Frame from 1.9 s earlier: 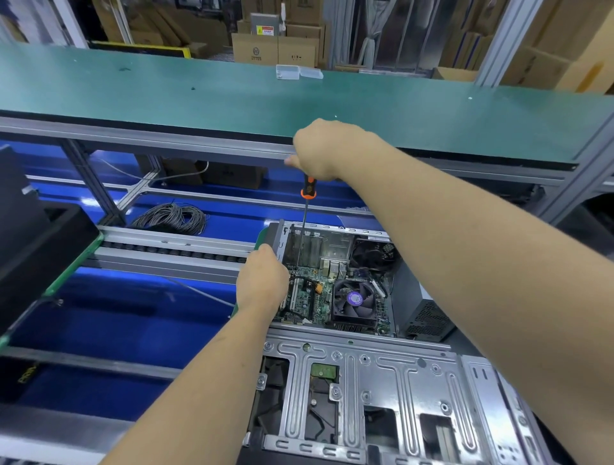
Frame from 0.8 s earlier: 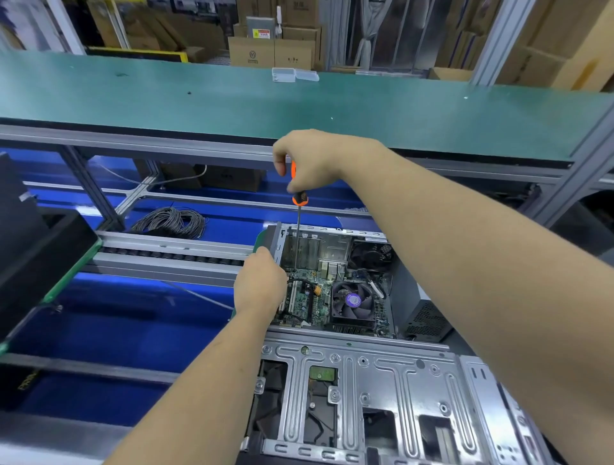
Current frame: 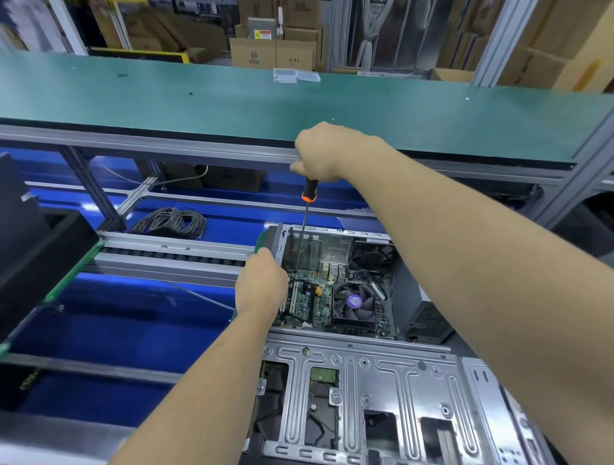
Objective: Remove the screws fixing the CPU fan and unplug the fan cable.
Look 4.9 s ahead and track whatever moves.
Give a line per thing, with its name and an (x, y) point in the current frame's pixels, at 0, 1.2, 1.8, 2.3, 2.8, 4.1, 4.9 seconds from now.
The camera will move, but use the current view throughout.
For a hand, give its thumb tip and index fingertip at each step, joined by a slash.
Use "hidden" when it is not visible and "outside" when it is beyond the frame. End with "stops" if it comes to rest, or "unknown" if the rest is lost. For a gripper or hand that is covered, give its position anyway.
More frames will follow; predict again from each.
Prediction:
orange and black screwdriver: (307, 206) (299, 206) (318, 192) (387, 184) (460, 166) (509, 380) (510, 406)
left hand: (266, 267)/(268, 267) (323, 284)/(335, 279) (295, 288)/(310, 286) (313, 279)/(332, 286) (332, 278)/(326, 281) (517, 310)/(532, 320) (476, 249)/(472, 255)
right hand: (295, 170)/(315, 170) (301, 183)/(288, 167) (310, 158)/(314, 144) (387, 128)/(398, 114) (465, 85)/(494, 81) (502, 390)/(492, 381) (507, 335)/(486, 340)

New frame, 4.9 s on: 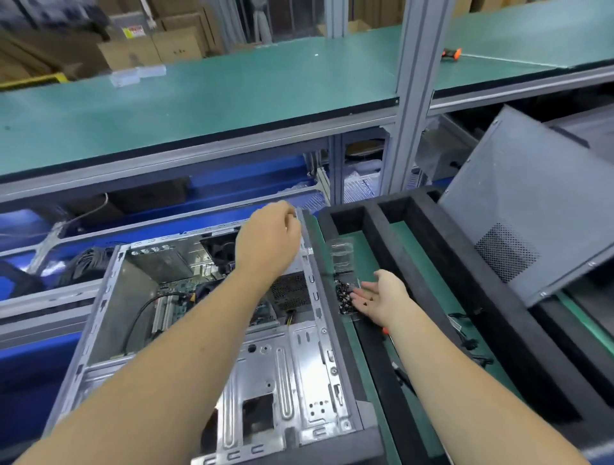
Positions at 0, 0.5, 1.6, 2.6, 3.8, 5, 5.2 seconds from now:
open desktop computer case: (221, 336) (221, 335) (196, 326) (178, 327) (174, 332) (184, 343) (184, 343)
left hand: (288, 214)/(293, 219) (223, 277)/(224, 287) (210, 291)/(211, 295) (172, 296)/(155, 262) (161, 308)/(178, 261) (173, 305)/(177, 281) (173, 307)/(176, 284)
right hand: (372, 277)/(357, 288) (370, 270)/(363, 276) (302, 226)/(312, 232) (297, 256)/(314, 261) (274, 268)/(291, 277) (251, 350)/(244, 302) (229, 352)/(237, 296)

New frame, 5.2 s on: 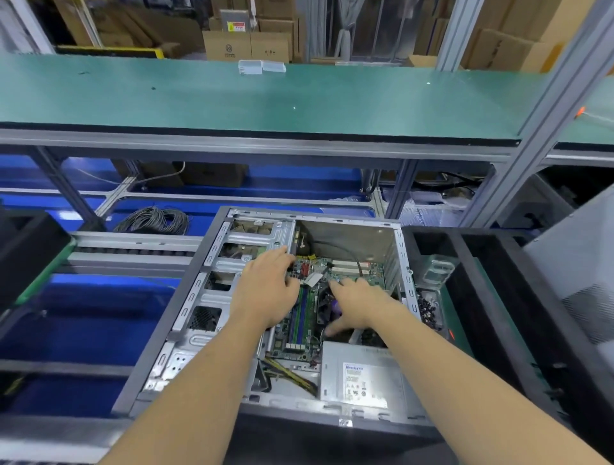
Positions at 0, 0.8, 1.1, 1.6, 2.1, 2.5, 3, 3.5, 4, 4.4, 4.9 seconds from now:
blue corded electric screwdriver: hidden outside outside (295, 311) (357, 259) (361, 265) (335, 277) (339, 291) (332, 294) (331, 294) (331, 300)
left hand: (293, 276)/(294, 257) (240, 325)/(248, 314) (222, 335)/(233, 321) (324, 216)/(320, 216) (358, 245)/(346, 251) (320, 247)/(324, 240) (297, 259)/(298, 254) (314, 293)/(316, 294) (300, 334)/(301, 329) (302, 334)/(302, 328) (307, 334)/(314, 325)
right hand: (325, 332)/(333, 283) outside/(185, 457) outside/(188, 455) (267, 283)/(263, 285) (345, 264)/(339, 240) (362, 224)/(349, 248) (340, 242)/(326, 265) (338, 255)/(333, 281) (328, 259)/(322, 279) (328, 260)/(321, 281) (324, 270)/(317, 293)

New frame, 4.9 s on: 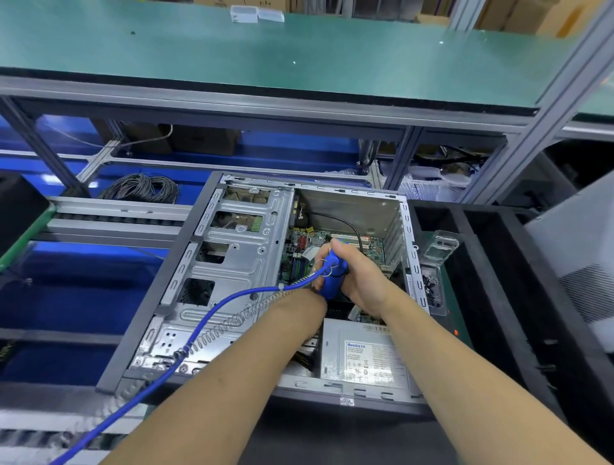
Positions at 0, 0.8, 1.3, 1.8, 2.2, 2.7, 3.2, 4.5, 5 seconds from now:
blue corded electric screwdriver: (333, 275) (336, 277) (375, 255) (377, 272) (372, 277) (370, 277) (368, 277) (367, 282) (380, 224)
left hand: (305, 309)/(312, 300) (264, 236)/(264, 230) (285, 241)/(296, 233) (347, 315)/(353, 280) (346, 312)/(355, 294) (332, 303)/(340, 291) (331, 305)/(343, 287) (329, 302)/(335, 286) (353, 312)/(337, 255)
right hand: (326, 244)/(317, 267) (332, 247)/(322, 267) (380, 211)/(366, 247) (371, 231)/(367, 262) (366, 241)/(366, 266) (368, 242)/(363, 262) (367, 241)/(363, 262) (363, 243)/(358, 269) (388, 184)/(380, 211)

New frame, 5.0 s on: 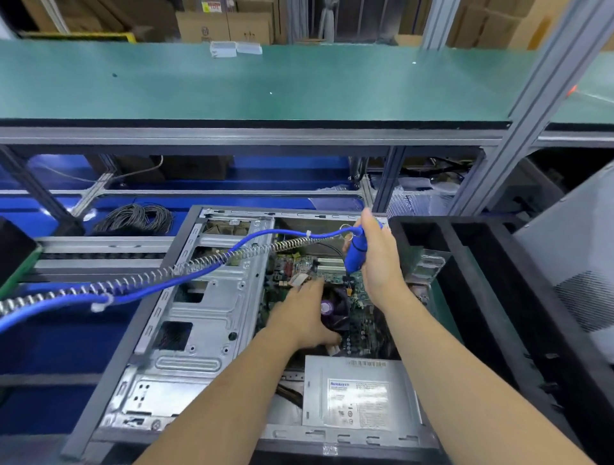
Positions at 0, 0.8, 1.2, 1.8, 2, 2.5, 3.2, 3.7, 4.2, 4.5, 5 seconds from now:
open desktop computer case: (273, 321) (273, 321) (274, 321) (267, 323) (262, 334) (271, 328) (294, 300) (284, 304) stops
blue corded electric screwdriver: (357, 251) (341, 192) (345, 218) (395, 256) (414, 282) (378, 261) (386, 247) (361, 282) (348, 283) (348, 285) (344, 289)
left hand: (341, 342)/(323, 281) (269, 299)/(256, 248) (262, 288)/(262, 257) (253, 273)/(271, 246) (276, 276)/(280, 251) (304, 263)/(304, 240) (332, 265)/(346, 235) (331, 343)/(316, 300) (329, 357)/(319, 301) (331, 360)/(321, 301) (329, 364)/(321, 302)
right hand: (361, 211)/(357, 238) (342, 205)/(339, 190) (355, 229)/(354, 226) (388, 263)/(395, 260) (396, 301)/(412, 302) (373, 273)/(385, 267) (381, 253)/(394, 256) (347, 260)/(350, 265) (352, 249)/(338, 263) (354, 243)/(335, 266) (345, 249)/(331, 272)

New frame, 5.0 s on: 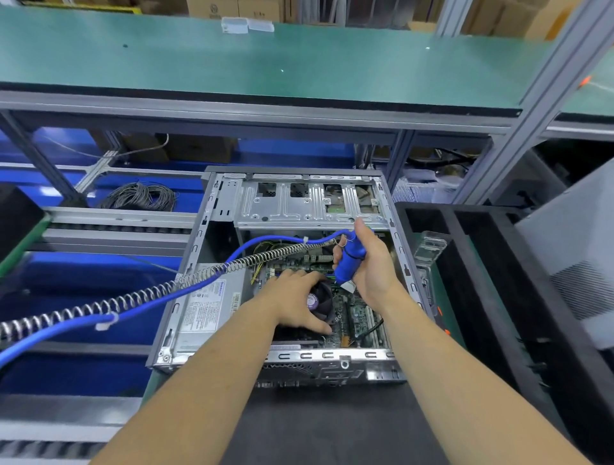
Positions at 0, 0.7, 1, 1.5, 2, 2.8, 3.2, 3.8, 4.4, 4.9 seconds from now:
right hand: (352, 222)/(338, 243) (337, 227)/(331, 250) (336, 232)/(332, 254) (339, 228)/(331, 254) (341, 227)/(331, 246) (343, 225)/(331, 260) (346, 235)/(335, 260) (346, 228)/(333, 258) (338, 226)/(330, 258) (339, 228)/(326, 259)

